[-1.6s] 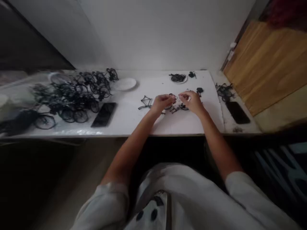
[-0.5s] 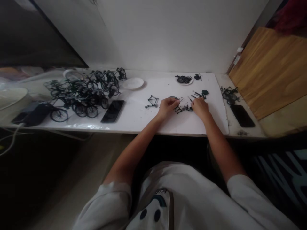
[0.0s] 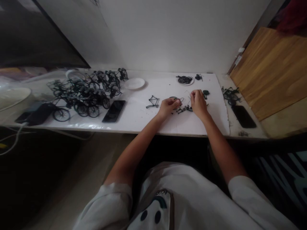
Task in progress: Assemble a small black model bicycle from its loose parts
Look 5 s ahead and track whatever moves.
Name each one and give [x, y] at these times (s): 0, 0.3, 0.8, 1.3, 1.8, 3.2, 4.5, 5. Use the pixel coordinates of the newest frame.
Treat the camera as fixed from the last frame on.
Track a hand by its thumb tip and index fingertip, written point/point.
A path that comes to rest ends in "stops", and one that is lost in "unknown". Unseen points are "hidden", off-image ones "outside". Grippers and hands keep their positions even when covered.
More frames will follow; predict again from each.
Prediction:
right hand: [191, 94]/[190, 95] [183, 97]/[184, 96] [181, 99]/[184, 97] [181, 99]/[183, 99] [180, 101]/[180, 101] [181, 102]/[182, 101] [180, 103]/[179, 101] [177, 108]/[177, 97]

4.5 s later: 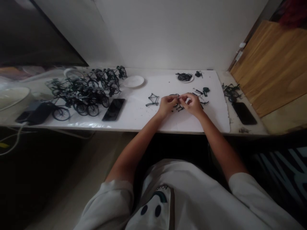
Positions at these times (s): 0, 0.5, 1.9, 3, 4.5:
left hand: [179, 98]/[181, 99] [179, 98]/[180, 100] [179, 99]/[181, 99] [180, 98]/[182, 97] [175, 92]/[176, 91]
right hand: [180, 101]/[179, 99] [177, 106]/[176, 94] [177, 105]/[177, 94] [179, 103]/[177, 91] [187, 103]/[177, 102]

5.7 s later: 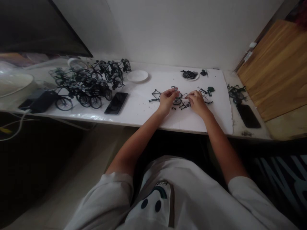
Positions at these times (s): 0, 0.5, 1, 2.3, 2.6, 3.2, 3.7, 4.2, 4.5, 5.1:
left hand: [179, 91]/[177, 89] [179, 92]/[177, 90] [180, 93]/[179, 91] [184, 96]/[182, 93] [184, 96]/[182, 93] [186, 98]/[184, 95] stops
right hand: [190, 98]/[184, 99] [185, 103]/[183, 104] [185, 103]/[183, 103] [184, 104]/[184, 105] [185, 100]/[184, 101] [186, 94]/[187, 95] [186, 94]/[186, 96] [186, 95]/[185, 95] [186, 96]/[186, 96] [185, 97]/[186, 96]

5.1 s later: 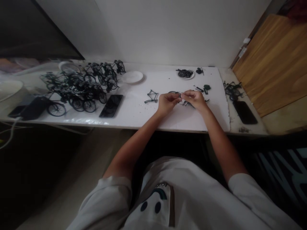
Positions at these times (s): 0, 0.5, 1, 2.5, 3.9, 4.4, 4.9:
small black screwdriver: hidden hidden hidden hidden [196, 92] [192, 87] [191, 89]
left hand: [183, 99]/[180, 96] [183, 98]/[181, 95] [184, 99]/[181, 96] [181, 96]/[181, 95] [180, 95]/[181, 96] [177, 91]/[179, 93] [175, 91]/[178, 92]
right hand: [181, 97]/[181, 96] [182, 95]/[181, 96] [181, 96]/[181, 96] [184, 91]/[183, 94] [196, 98]/[194, 95] [195, 85]/[193, 83] [193, 84]/[191, 86]

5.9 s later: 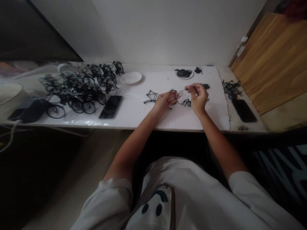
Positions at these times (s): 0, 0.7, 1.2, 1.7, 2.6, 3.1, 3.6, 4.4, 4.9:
small black screwdriver: [187, 89] [183, 92] hidden hidden hidden [190, 95] stops
left hand: [174, 92]/[176, 93] [171, 88]/[172, 91] [171, 88]/[172, 91] [171, 88]/[173, 92] [173, 89]/[174, 92] [176, 91]/[176, 93] [179, 95]/[179, 95] stops
right hand: [190, 85]/[189, 87] [183, 90]/[180, 93] [158, 150]/[159, 151] [158, 147]/[157, 146] [154, 153]/[153, 151] [181, 99]/[182, 98] [182, 96]/[183, 95] [180, 97]/[183, 96] [180, 98]/[182, 97]

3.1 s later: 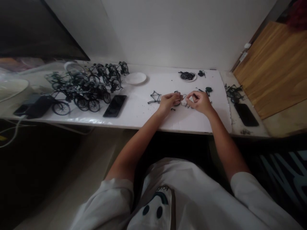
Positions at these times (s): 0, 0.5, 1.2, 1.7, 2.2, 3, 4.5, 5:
left hand: [181, 93]/[181, 95] [184, 97]/[184, 97] [185, 98]/[184, 97] [186, 98]/[185, 97] [186, 99]/[185, 98] [186, 100]/[184, 102] [187, 101]/[185, 101] [188, 100]/[187, 100]

